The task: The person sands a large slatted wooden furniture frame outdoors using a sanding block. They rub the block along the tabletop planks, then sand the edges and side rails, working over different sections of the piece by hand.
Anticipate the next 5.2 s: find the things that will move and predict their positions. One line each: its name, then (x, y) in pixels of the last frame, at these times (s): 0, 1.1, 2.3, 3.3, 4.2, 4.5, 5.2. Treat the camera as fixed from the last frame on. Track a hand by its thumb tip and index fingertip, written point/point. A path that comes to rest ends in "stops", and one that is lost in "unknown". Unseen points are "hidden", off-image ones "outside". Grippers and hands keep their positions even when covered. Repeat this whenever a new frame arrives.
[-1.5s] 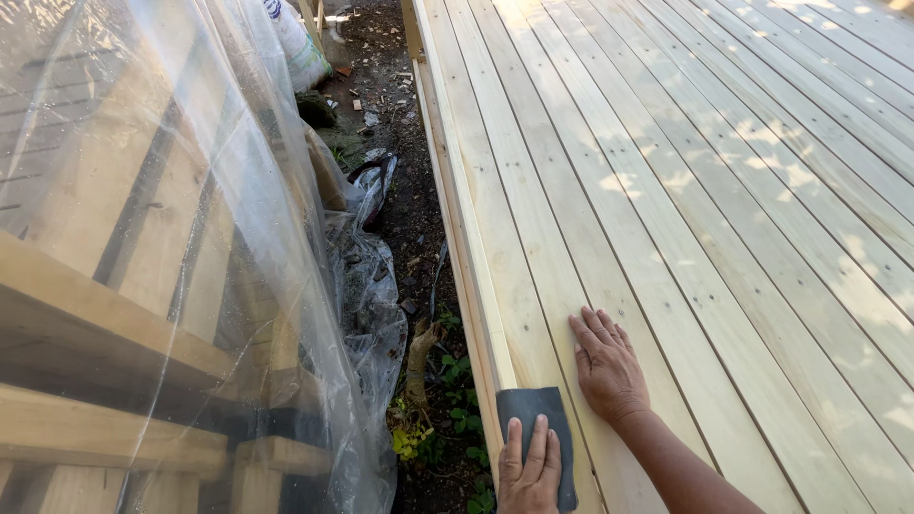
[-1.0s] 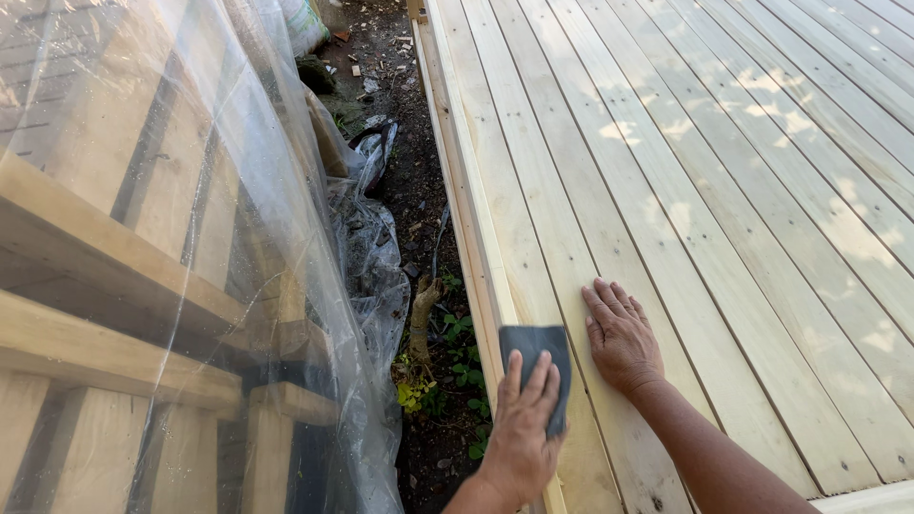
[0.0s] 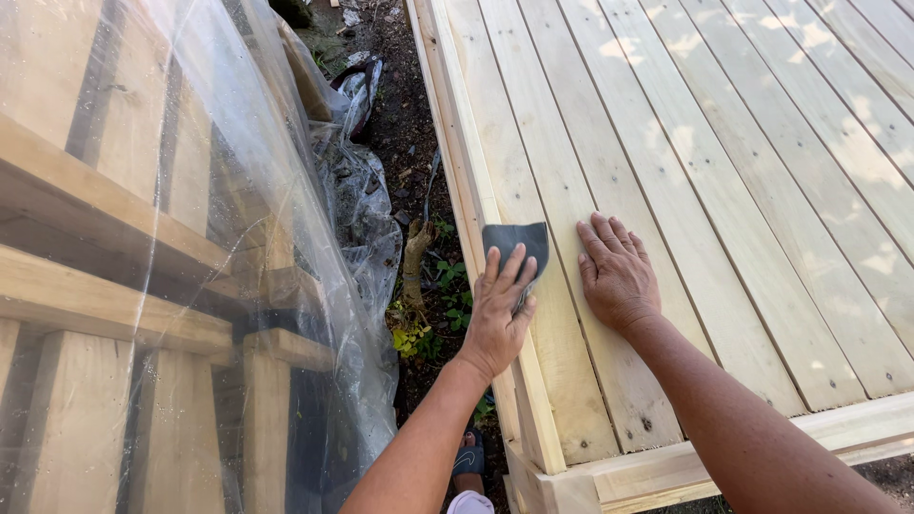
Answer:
dark gray sandpaper sheet: (516, 263) (521, 276) (531, 306) (509, 227) (519, 244) (494, 187) (502, 193)
left hand: (536, 295)/(539, 257) (521, 322)/(547, 293) (531, 358)/(557, 329) (519, 266)/(539, 245) (527, 280)/(541, 259) (515, 208)/(521, 186) (509, 221)/(519, 196)
right hand: (583, 253)/(584, 219) (585, 230)/(587, 199) (585, 233)/(587, 199) (586, 233)/(587, 199) (569, 234)/(572, 196) (550, 210)/(554, 173) (521, 153)/(521, 124)

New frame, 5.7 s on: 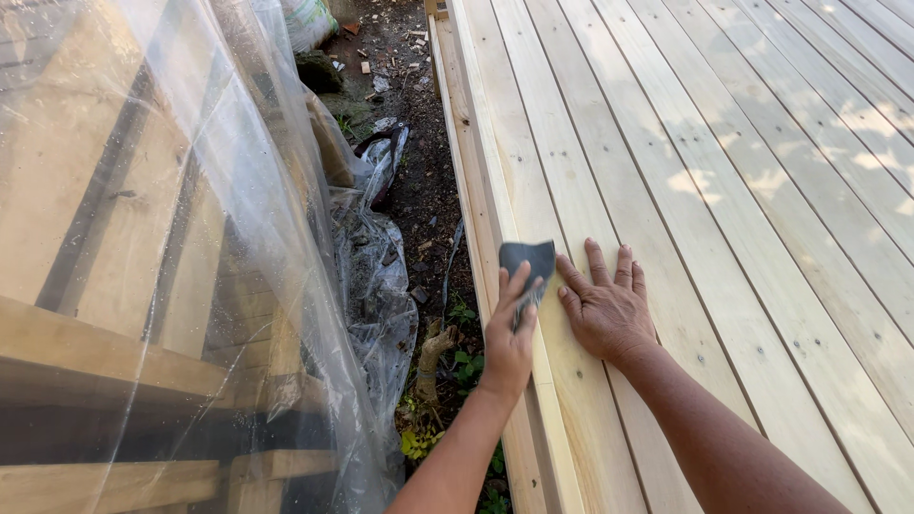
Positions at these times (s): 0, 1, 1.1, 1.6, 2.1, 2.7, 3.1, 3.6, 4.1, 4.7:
dark gray sandpaper sheet: (526, 276) (499, 164) (511, 203) (491, 133) (504, 165) (538, 297) (512, 241) (484, 180) (494, 236) (541, 438)
left hand: (532, 308)/(531, 270) (512, 179)/(513, 158) (523, 225)/(531, 209) (509, 145)/(509, 129) (512, 183)/(518, 163) (546, 332)/(556, 306) (515, 270)/(513, 241) (486, 182)/(506, 191) (499, 249)/(502, 236) (528, 394)/(526, 370)
right hand: (559, 287)/(560, 252) (553, 265)/(551, 231) stops

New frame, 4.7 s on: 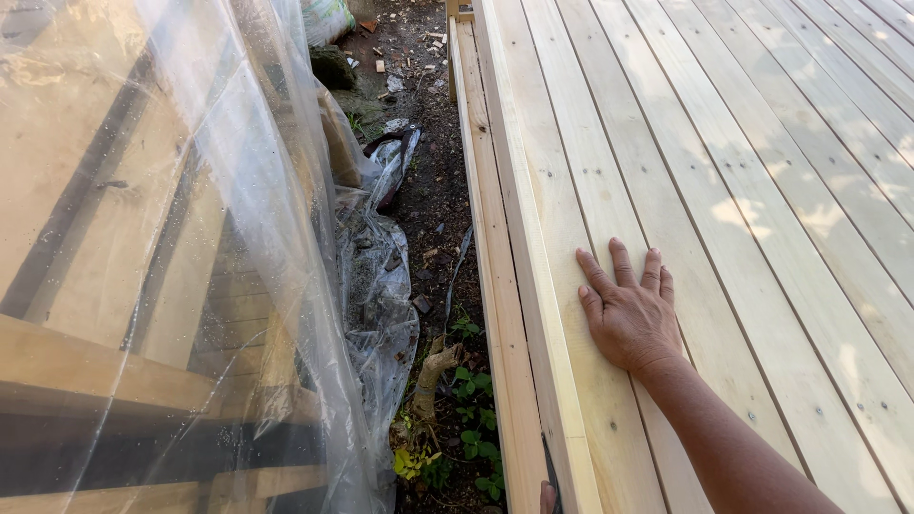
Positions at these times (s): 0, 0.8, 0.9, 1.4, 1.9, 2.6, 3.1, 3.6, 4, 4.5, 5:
dark gray sandpaper sheet: (551, 478) (545, 454) (529, 363) outside (547, 485) outside (566, 405) (570, 429) (578, 459) outside outside
left hand: (539, 428)/(538, 401) (547, 460)/(540, 431) (535, 387)/(534, 363) outside (557, 501)/(584, 500) outside (607, 445)/(595, 408) (611, 473)/(598, 434) (613, 510)/(606, 459) outside outside
right hand: (582, 287)/(582, 249) (603, 375)/(602, 327) (620, 439)/(617, 382) (626, 459)/(623, 401) outside/(620, 454) outside/(615, 453) outside outside outside outside outside

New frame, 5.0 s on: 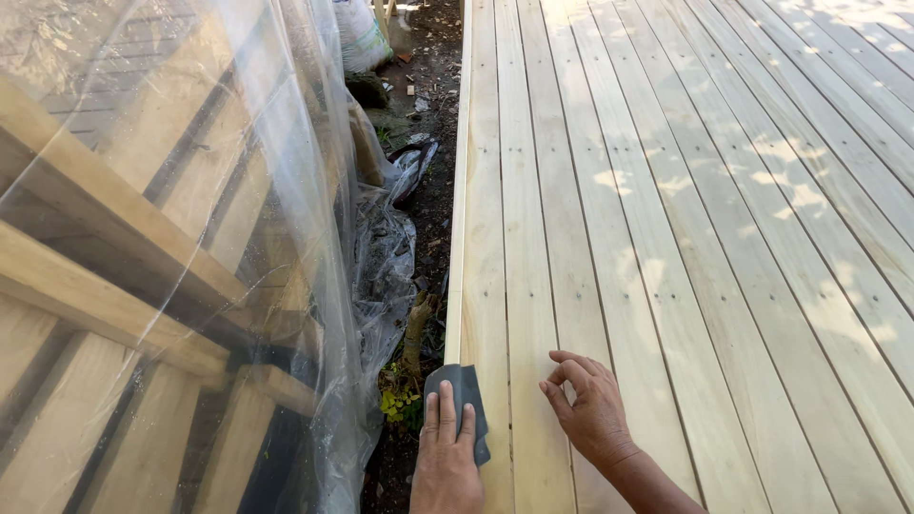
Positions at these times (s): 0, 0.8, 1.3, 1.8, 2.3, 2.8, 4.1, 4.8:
dark gray sandpaper sheet: (456, 411) (446, 350) (457, 216) (465, 173) (455, 280) (455, 288) (456, 319) (456, 305)
left hand: (462, 449)/(464, 401) (445, 387)/(449, 346) (464, 243)/(460, 216) (487, 190)/(488, 192) (499, 293)/(488, 280) (492, 300)/(496, 291) (497, 320)/(499, 318) (495, 304)/(497, 301)
right hand: (545, 381)/(557, 385) (551, 339)/(551, 299) (542, 279)/(545, 247) (539, 276)/(543, 244) (536, 270)/(542, 238) stops

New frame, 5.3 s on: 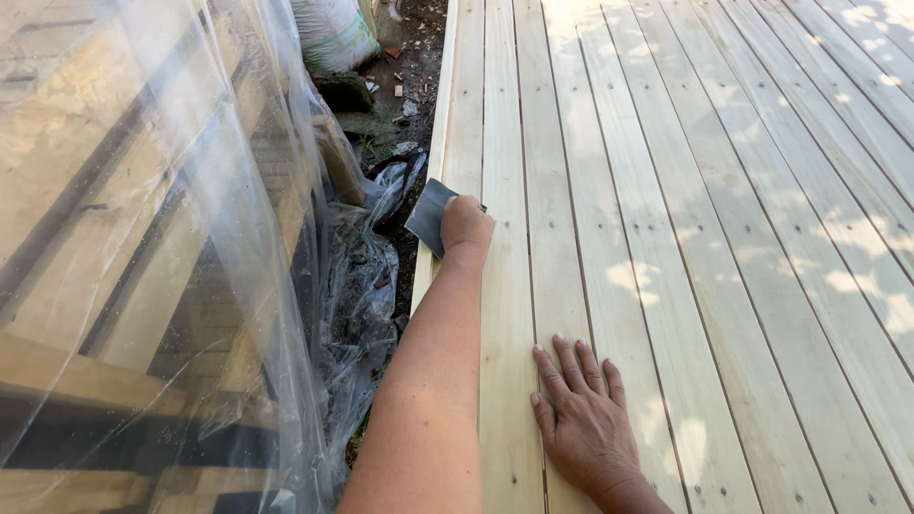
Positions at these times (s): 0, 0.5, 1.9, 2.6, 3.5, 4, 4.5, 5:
dark gray sandpaper sheet: (438, 218) (433, 321) outside outside outside outside outside outside
left hand: (482, 212)/(481, 208) (478, 324)/(481, 317) outside outside outside outside outside outside
right hand: (537, 391)/(539, 337) (541, 376)/(545, 335) outside outside outside outside outside outside

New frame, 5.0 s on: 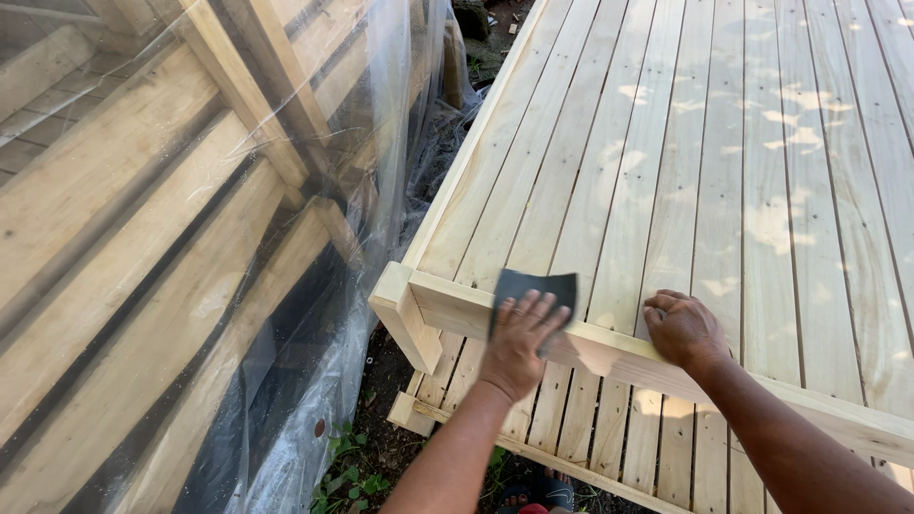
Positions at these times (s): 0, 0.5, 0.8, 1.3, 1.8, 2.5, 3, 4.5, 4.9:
dark gray sandpaper sheet: (533, 306) (524, 310) (499, 301) (450, 286) (393, 268) (361, 275) (417, 282) (514, 295) (717, 356)
left hand: (546, 338)/(568, 308) (551, 323)/(556, 297) (529, 320)/(526, 289) (483, 288)/(481, 276) (409, 281)/(410, 253) (388, 280)/(375, 265) (452, 285)/(436, 265) (548, 324)/(549, 287) (748, 403)/(761, 370)
right hand: (650, 309)/(646, 308) (645, 308)/(644, 307) (643, 308)/(646, 309) (646, 311)/(648, 310) (645, 311)/(649, 313) (584, 311)/(591, 291) (562, 320)/(559, 309) (871, 362)/(873, 366) (864, 360)/(870, 375)

